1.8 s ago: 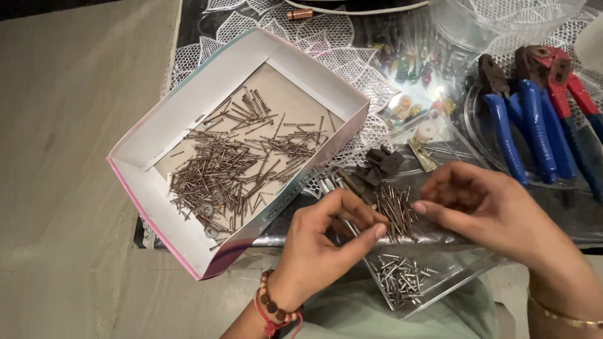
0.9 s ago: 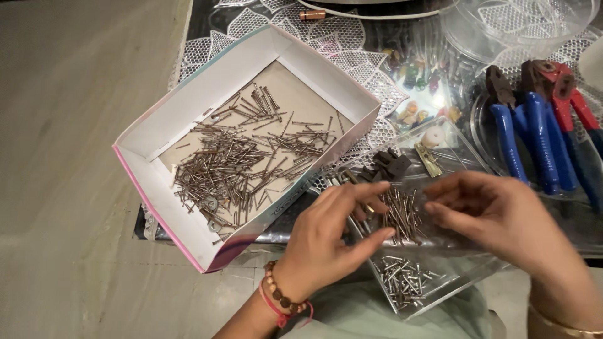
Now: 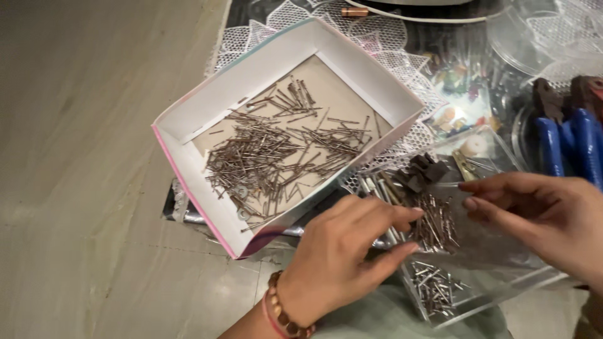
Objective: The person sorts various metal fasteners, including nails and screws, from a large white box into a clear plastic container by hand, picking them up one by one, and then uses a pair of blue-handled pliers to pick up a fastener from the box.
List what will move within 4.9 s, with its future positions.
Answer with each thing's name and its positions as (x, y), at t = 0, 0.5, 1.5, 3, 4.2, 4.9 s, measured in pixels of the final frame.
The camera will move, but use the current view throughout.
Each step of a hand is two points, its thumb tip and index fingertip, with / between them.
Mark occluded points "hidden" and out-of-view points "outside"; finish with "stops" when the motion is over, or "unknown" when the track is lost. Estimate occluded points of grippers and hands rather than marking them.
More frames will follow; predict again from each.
left hand: (412, 251)/(413, 217) (225, 154)/(226, 135) (234, 193)/(222, 193) (269, 172)/(265, 171) (407, 226)/(408, 214) (284, 216)/(277, 198)
right hand: (476, 204)/(464, 184) (319, 171)/(309, 150) (284, 171)/(271, 173) (335, 171)/(330, 168) (496, 207)/(494, 189) (344, 200)/(332, 177)

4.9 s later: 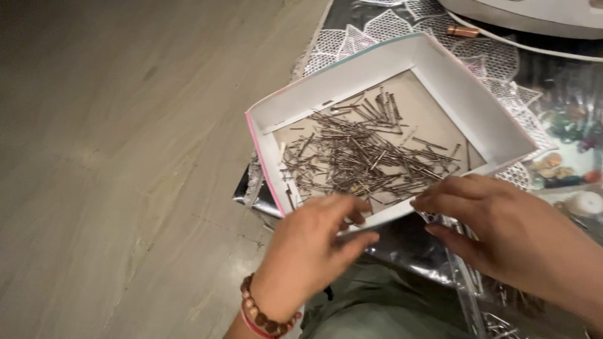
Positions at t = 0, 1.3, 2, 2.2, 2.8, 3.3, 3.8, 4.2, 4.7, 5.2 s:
small white plastic wall plug: (282, 153) (282, 153) (282, 153) (282, 153) (378, 197) (514, 261) (598, 264) (602, 244) outside outside
left hand: (374, 239)/(364, 216) (302, 157)/(305, 141) (275, 136)/(284, 126) (276, 135)/(285, 127) (308, 138)/(310, 132) (498, 272)/(494, 253) (536, 307)/(532, 282) (534, 316)/(527, 291) (531, 305)/(533, 285) (531, 308)/(529, 289)
right hand: (434, 232)/(423, 203) (413, 174)/(417, 172) (407, 193)/(381, 178) (406, 169)/(397, 151) (448, 164)/(443, 158) (508, 285)/(522, 275) (602, 278)/outside outside (591, 286)/(588, 271) (556, 329)/(534, 296)

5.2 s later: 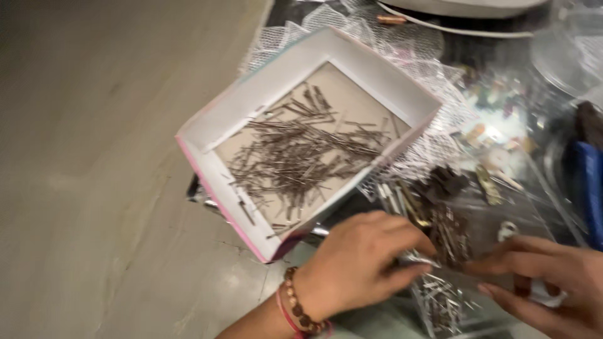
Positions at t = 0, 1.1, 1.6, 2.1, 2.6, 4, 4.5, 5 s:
few thin nails: hidden hidden (330, 171) (348, 172) (334, 176) (456, 229) stops
left hand: (427, 272)/(426, 255) (275, 164)/(272, 145) (276, 164)/(273, 145) (288, 174)/(284, 154) (298, 174)/(296, 169) (353, 215)/(352, 203) (437, 243)/(427, 238) (463, 236)/(441, 236)
right hand: (483, 291)/(465, 263) (317, 171)/(305, 158) (316, 176)/(317, 166) (338, 172)/(338, 164) (322, 171)/(318, 171) (466, 231)/(461, 194) (491, 242)/(482, 213) (509, 243)/(501, 217)

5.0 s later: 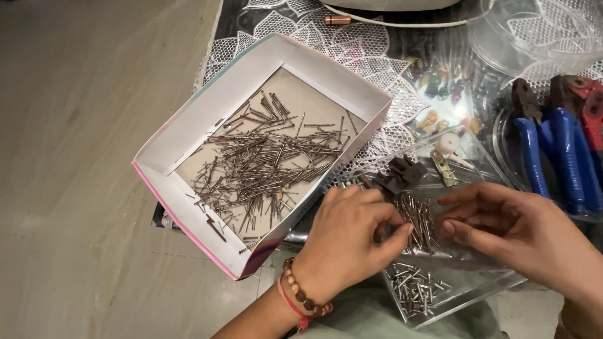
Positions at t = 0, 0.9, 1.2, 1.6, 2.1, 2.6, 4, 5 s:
small bunch of nails: hidden (279, 156) (285, 158) (287, 153) hidden hidden (405, 236) (406, 229)
left hand: (409, 231)/(392, 233) (264, 173)/(256, 165) (279, 172)/(265, 164) (275, 166)/(264, 158) (260, 165)/(256, 158) (214, 140)/(205, 137) (390, 240)/(394, 226) (394, 222)/(392, 203)
right hand: (461, 229)/(453, 204) (305, 162)/(304, 146) (308, 161)/(299, 148) (309, 156)/(302, 144) (324, 152)/(312, 146) (375, 185)/(367, 168) (421, 243)/(420, 218) (427, 246)/(430, 218)

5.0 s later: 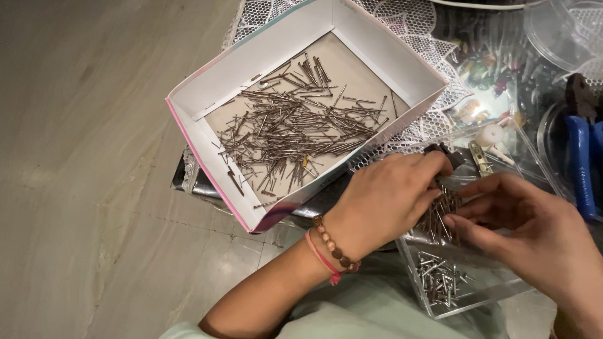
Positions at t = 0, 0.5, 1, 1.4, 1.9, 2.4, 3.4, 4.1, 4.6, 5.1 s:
bunch of long rusty nails: (315, 72) (315, 72) (315, 72) (315, 72) (316, 68) (314, 63) (407, 160) (463, 207) (460, 209) (453, 210)
left hand: (439, 193)/(440, 173) (414, 197)/(419, 176) (301, 129)/(294, 109) (297, 135)/(288, 117) (296, 133)/(287, 116) (294, 134)/(284, 119) (365, 172)/(366, 134) (458, 209)/(463, 183) (444, 192)/(459, 163) (441, 196)/(458, 165)
right hand: (461, 226)/(466, 200) (472, 201)/(478, 179) (356, 99)/(350, 87) (345, 95)/(352, 90) (317, 73)/(329, 57) (325, 63)/(330, 51) (427, 176)/(422, 167) (468, 227)/(460, 213) (479, 219)/(474, 206) (468, 223)/(469, 208)

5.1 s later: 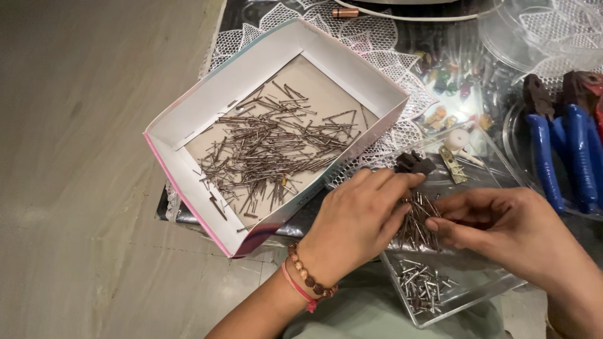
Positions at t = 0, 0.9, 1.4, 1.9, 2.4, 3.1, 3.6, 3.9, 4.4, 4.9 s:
bunch of long rusty nails: (421, 218) (413, 219) (406, 215) (406, 215) (406, 215) (406, 215) hidden hidden hidden hidden
bunch of long dark nails: (339, 126) (339, 126) (339, 126) (334, 120) (331, 123) (374, 125) (423, 206) (430, 209) stops
left hand: (405, 207)/(417, 177) (397, 209)/(405, 187) (328, 191)/(320, 166) (299, 187)/(293, 168) (302, 191)/(296, 172) (322, 202)/(315, 185) (417, 224)/(408, 202) (427, 219)/(423, 199) (427, 217)/(427, 201) (425, 213)/(425, 179)
right hand: (440, 229)/(441, 213) (442, 213)/(434, 208) (375, 156)/(362, 131) (336, 128)/(338, 114) (337, 125)/(339, 119) (389, 148)/(386, 143) (436, 227)/(435, 219) (443, 228)/(439, 218) (444, 227)/(443, 216) (449, 223)/(446, 214)

